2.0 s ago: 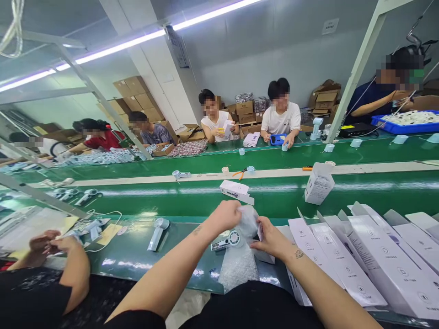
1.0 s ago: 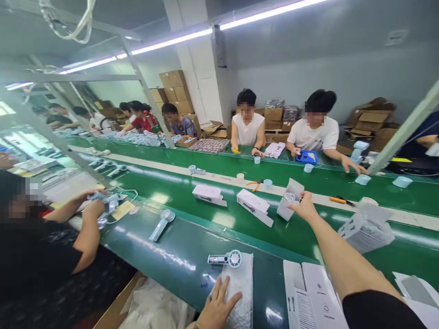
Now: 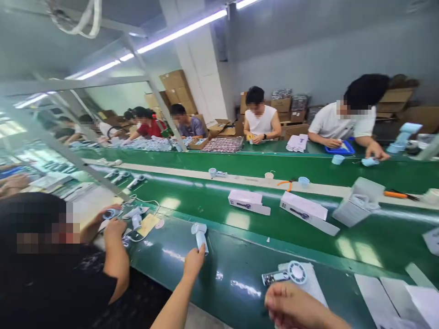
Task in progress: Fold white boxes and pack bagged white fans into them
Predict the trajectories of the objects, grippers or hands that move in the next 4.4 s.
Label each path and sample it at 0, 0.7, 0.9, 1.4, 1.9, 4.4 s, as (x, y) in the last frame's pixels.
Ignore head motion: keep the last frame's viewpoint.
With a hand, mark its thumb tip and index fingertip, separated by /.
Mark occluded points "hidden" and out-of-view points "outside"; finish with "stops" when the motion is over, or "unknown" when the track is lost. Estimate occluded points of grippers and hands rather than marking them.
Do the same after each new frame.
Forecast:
white product box: (305, 209) (305, 209) (305, 209) (305, 209) (305, 209) (342, 205)
pale blue handheld fan: (200, 238) outside outside outside outside (340, 280)
bubble wrap bag: (307, 281) (306, 304) (309, 304) (321, 313) (335, 290) (340, 282)
left hand: (204, 239)/(203, 253) outside outside outside outside (333, 283)/(340, 288)
right hand: (261, 297)/(269, 304) outside/(407, 323) outside outside outside (344, 227)/(332, 211)

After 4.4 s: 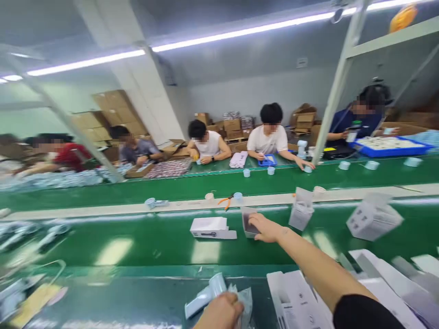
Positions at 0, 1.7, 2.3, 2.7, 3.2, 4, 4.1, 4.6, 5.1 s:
white product box: (250, 222) hidden (257, 220) (267, 225) stops
pale blue handheld fan: (237, 304) (250, 199) (255, 218) (262, 216) hidden hidden hidden hidden hidden
pale blue handheld fan: (206, 295) (206, 295) (206, 295) (206, 295) (211, 287) outside outside outside outside
bubble wrap bag: (241, 305) (250, 199) (255, 218) (262, 216) hidden hidden hidden hidden hidden
bubble wrap bag: hidden hidden hidden outside outside (228, 312) (229, 318) outside (231, 315)
left hand: (231, 311)/(238, 314) (232, 193)/(234, 195) (256, 230)/(260, 222) (215, 238)/(219, 238) (203, 309)/(204, 301) outside outside (231, 312)/(228, 296) (233, 314)/(230, 309)

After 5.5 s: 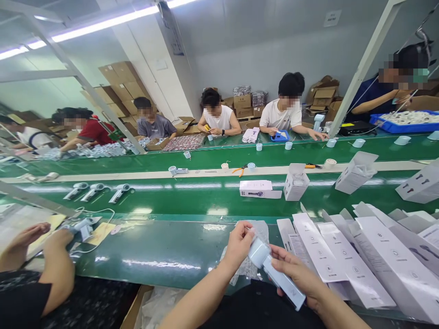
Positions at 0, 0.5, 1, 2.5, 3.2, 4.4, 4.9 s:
white product box: (257, 189) (257, 189) (257, 189) (260, 179) (239, 190) (241, 194) (241, 194)
pale blue handheld fan: (276, 271) (280, 262) (279, 270) (222, 185) (241, 182) hidden hidden
bubble wrap bag: (255, 236) (252, 232) (242, 239) (221, 192) (241, 184) hidden hidden
bunch of bubble wrap bags: (240, 265) (240, 265) (240, 265) (240, 265) (240, 265) (231, 242) (229, 251)
left hand: (253, 232)/(251, 231) (250, 248)/(257, 243) (262, 250)/(267, 247) (213, 194)/(211, 187) (233, 187)/(239, 186) (231, 273)/(226, 272) (231, 274)/(224, 255)
right hand: (270, 260)/(266, 247) (275, 249)/(276, 244) (268, 250)/(275, 261) (261, 174)/(269, 175) (241, 199)/(237, 185) (247, 237)/(248, 232) (239, 258)/(240, 252)

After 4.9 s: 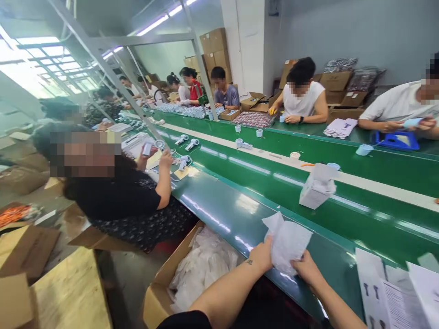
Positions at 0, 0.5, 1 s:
bunch of bubble wrap bags: (287, 242) (276, 255) (266, 267)
left hand: (277, 260)/(272, 240) (229, 265)/(233, 262) (221, 250)/(222, 248)

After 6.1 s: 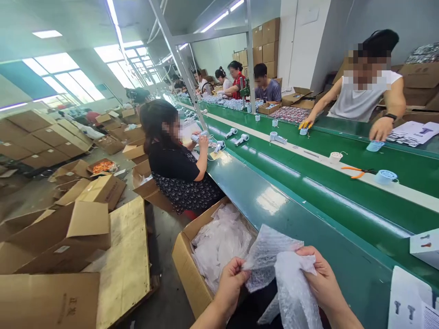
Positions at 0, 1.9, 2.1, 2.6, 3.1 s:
bunch of bubble wrap bags: (295, 291) (252, 276) (257, 287) (276, 276) (293, 288)
bubble wrap bag: hidden (216, 258) (218, 254) (255, 237) (267, 270)
left hand: (252, 271)/(246, 269) (220, 241)/(212, 246) (223, 237)/(216, 238) (239, 255)/(236, 246) (259, 264)/(252, 265)
right hand: (299, 259)/(299, 256) (255, 270)/(256, 269) (254, 269)/(256, 273) (286, 259)/(290, 248) (294, 270)/(294, 264)

